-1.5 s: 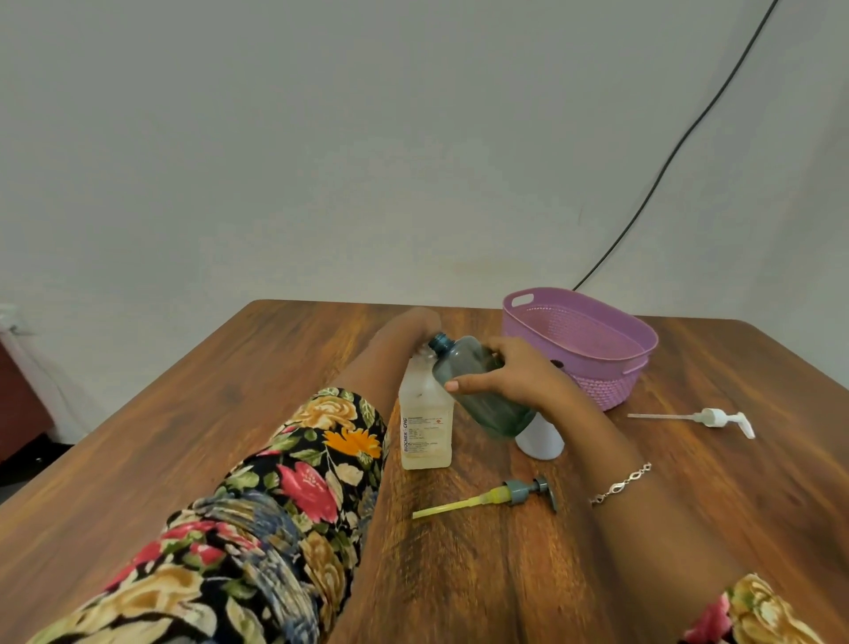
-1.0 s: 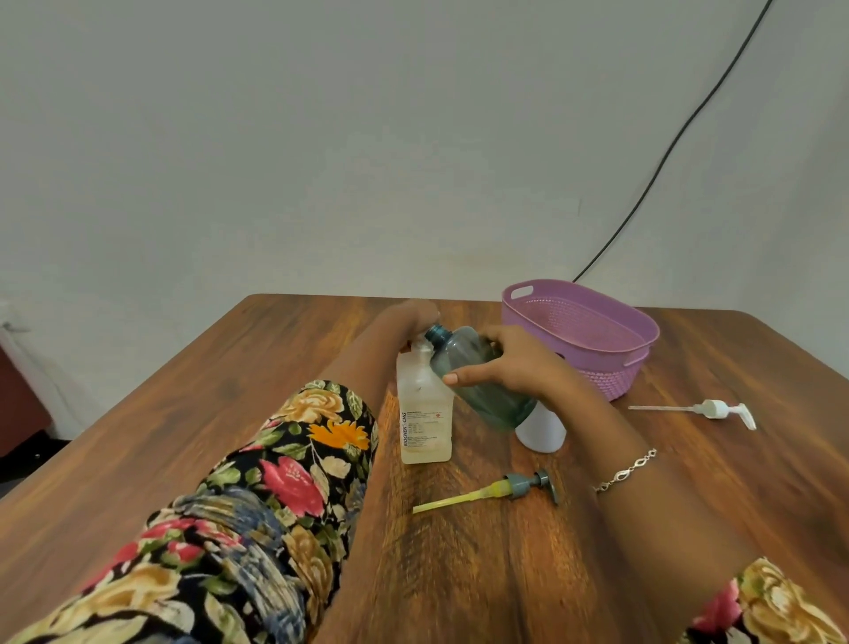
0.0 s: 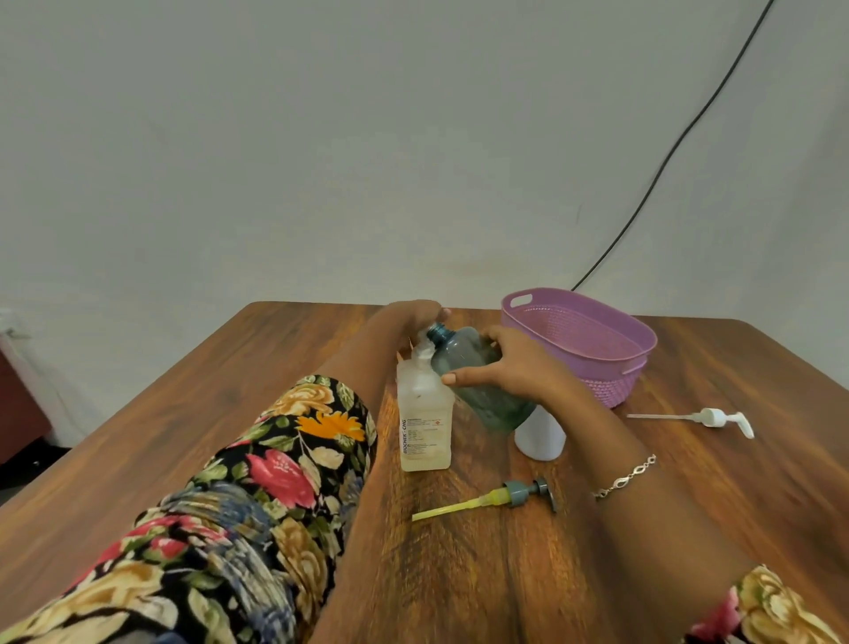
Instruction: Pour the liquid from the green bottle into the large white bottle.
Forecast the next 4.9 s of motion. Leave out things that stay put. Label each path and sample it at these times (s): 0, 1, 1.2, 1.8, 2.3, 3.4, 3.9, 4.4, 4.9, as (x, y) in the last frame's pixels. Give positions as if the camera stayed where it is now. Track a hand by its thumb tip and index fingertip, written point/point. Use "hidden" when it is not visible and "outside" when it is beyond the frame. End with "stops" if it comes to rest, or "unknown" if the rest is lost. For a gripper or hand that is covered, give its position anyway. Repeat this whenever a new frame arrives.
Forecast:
right hand: (441, 373)/(469, 336) (453, 381)/(467, 334) (453, 377)/(469, 325) stops

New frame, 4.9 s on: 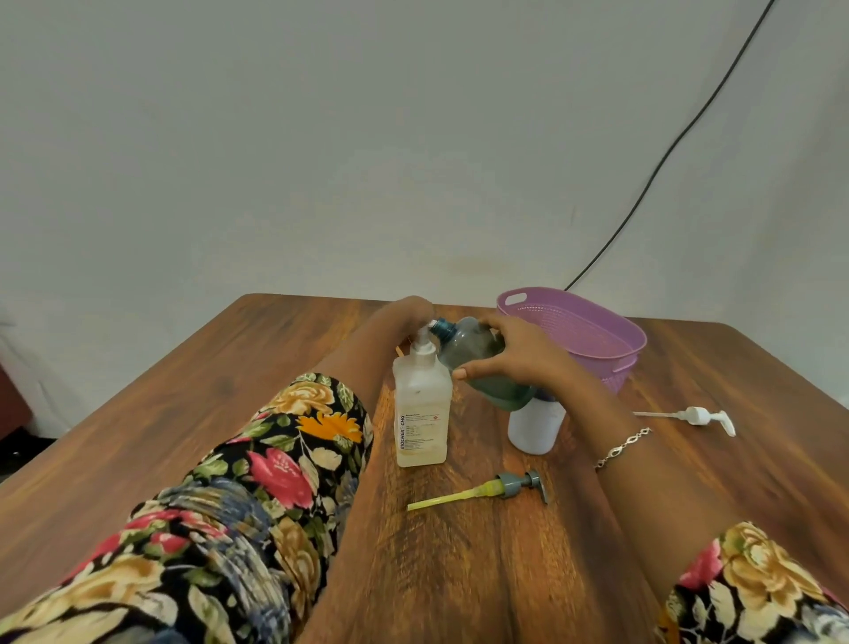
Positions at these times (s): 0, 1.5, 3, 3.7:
left hand: (424, 341)/(423, 345) (443, 315)/(435, 341) (421, 342)/(418, 343) (432, 327)/(432, 346)

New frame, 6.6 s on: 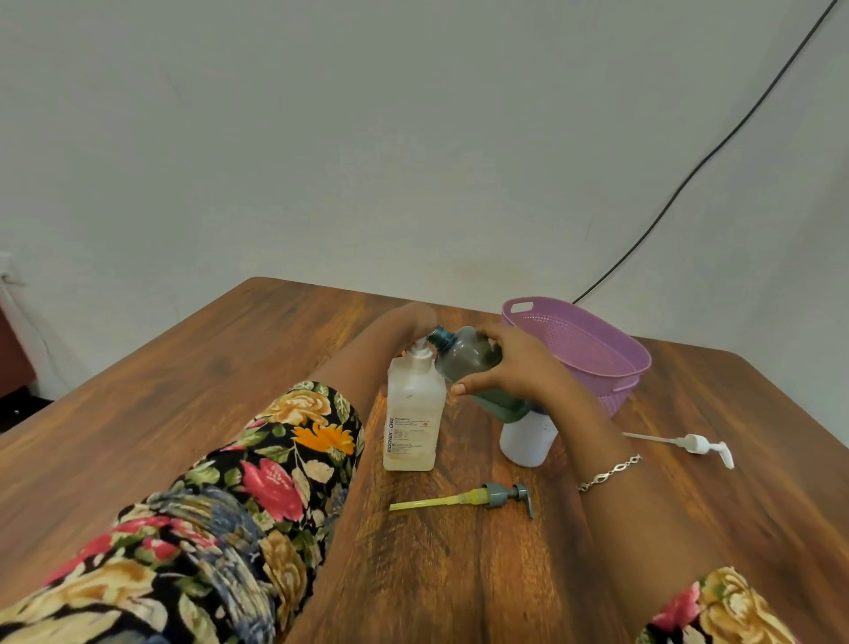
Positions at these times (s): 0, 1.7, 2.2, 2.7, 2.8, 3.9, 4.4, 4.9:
left hand: (422, 336)/(419, 341) (450, 334)/(447, 343) (476, 311)/(437, 342) (454, 319)/(430, 338) (475, 310)/(431, 348) (440, 323)/(437, 335) unknown

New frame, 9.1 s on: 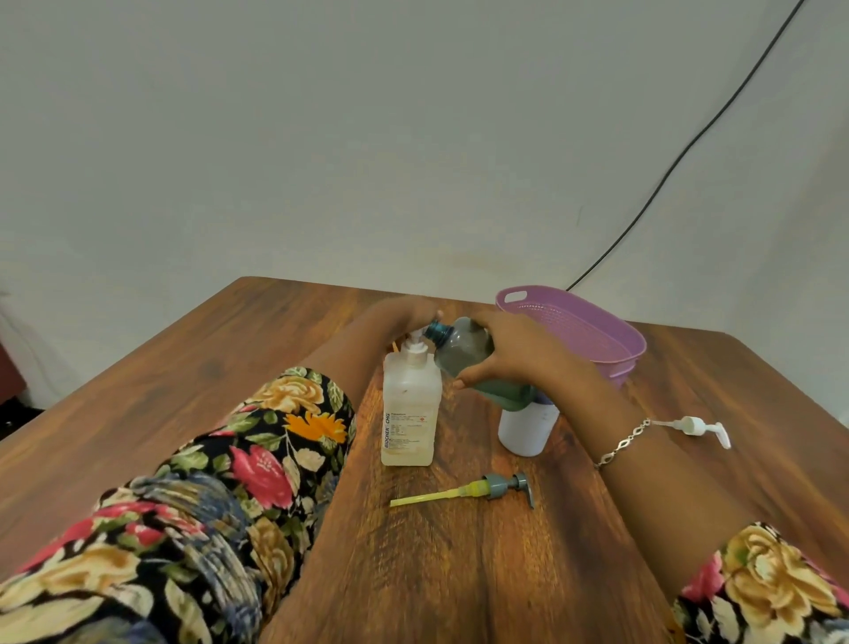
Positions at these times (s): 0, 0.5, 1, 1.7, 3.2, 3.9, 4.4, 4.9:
left hand: (439, 323)/(425, 338) (456, 285)/(420, 323) (448, 303)/(417, 330) (453, 300)/(426, 332) (427, 322)/(434, 338) (430, 326)/(431, 343) (427, 330)/(424, 340) (414, 341)/(418, 338)
right hand: (449, 377)/(462, 322) (450, 371)/(460, 309) (449, 376)/(464, 324) (447, 365)/(461, 301) (448, 381)/(460, 323) (447, 380)/(457, 319) (453, 385)/(458, 318) (454, 372)/(470, 319)

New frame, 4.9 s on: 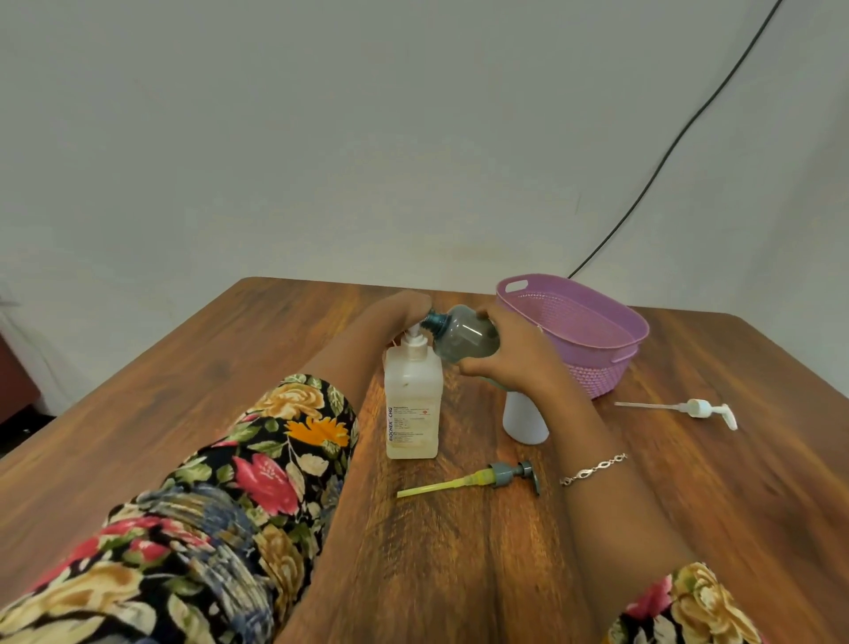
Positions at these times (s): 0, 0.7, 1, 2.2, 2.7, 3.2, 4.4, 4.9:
left hand: (415, 333)/(419, 330) (410, 327)/(412, 331) (443, 309)/(434, 330) (439, 306)/(431, 323) (424, 327)/(422, 331) (420, 316)/(424, 331) (433, 297)/(414, 324) (434, 271)/(408, 320)
right hand: (455, 363)/(470, 310) (468, 372)/(476, 318) (471, 364)/(477, 306) (468, 370)/(480, 313) (471, 369)/(484, 313) (466, 377)/(478, 319) stops

